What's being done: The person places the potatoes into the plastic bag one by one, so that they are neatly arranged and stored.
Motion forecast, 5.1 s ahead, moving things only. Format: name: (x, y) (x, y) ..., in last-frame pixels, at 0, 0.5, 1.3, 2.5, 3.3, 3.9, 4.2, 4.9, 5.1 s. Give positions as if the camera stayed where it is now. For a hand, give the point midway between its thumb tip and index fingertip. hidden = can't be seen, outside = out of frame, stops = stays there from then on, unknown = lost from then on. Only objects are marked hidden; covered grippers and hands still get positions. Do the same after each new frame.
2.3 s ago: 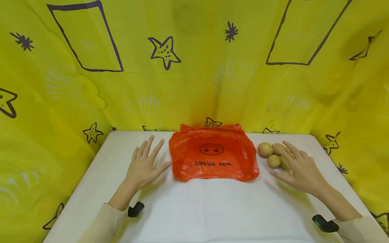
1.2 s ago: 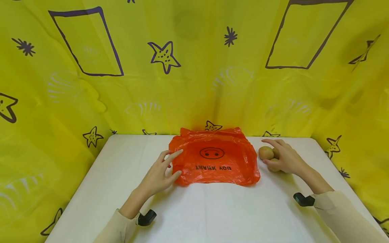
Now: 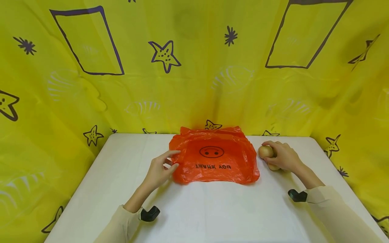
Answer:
yellow-brown potato: (266, 152) (266, 152) (272, 150) (265, 155) (241, 158) (224, 159) (216, 160) (206, 161) (204, 160)
right hand: (267, 153) (267, 153) (274, 151) (268, 155) (243, 159) (225, 161) (218, 162) (207, 162) (205, 161)

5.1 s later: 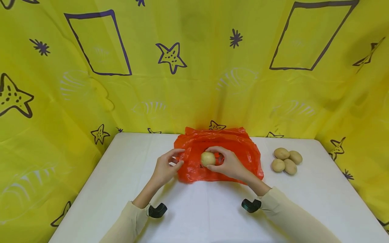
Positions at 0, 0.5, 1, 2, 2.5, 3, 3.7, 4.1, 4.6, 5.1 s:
yellow-brown potato: (208, 159) (204, 157) (200, 156) stops
right hand: (209, 160) (204, 157) (200, 155) (199, 154) (199, 154) (199, 155) (202, 157) (204, 159) (209, 166) (213, 170)

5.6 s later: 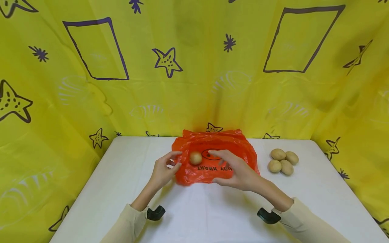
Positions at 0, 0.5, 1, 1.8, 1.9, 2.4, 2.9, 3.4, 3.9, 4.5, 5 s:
right hand: (214, 167) (220, 163) (236, 157) (262, 146) (263, 145) (276, 147) (282, 148) (282, 148) (280, 151) (281, 154) (281, 154)

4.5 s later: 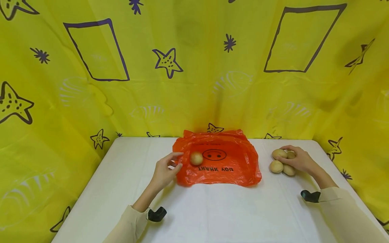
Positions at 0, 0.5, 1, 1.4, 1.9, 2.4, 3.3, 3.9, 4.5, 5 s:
yellow-brown potato: (280, 155) (280, 155) (280, 154) (279, 149) (279, 146) (280, 146) (280, 152) (272, 157) (263, 160) (254, 162)
right hand: (282, 154) (283, 154) (281, 154) (282, 149) (282, 146) (283, 146) (282, 152) (274, 158) (266, 162) (257, 163)

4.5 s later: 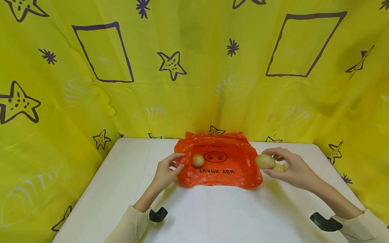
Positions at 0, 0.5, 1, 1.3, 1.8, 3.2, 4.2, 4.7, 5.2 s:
yellow-brown potato: (265, 161) (256, 163) (245, 164) (238, 166) (228, 166) (214, 161) (212, 158) stops
right hand: (267, 164) (258, 165) (247, 166) (241, 168) (230, 168) (216, 162) (213, 158) stops

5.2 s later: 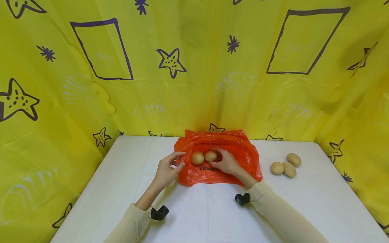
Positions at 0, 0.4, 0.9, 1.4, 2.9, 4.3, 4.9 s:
right hand: (212, 156) (212, 156) (213, 157) (214, 161) (216, 168) (263, 151) (277, 148)

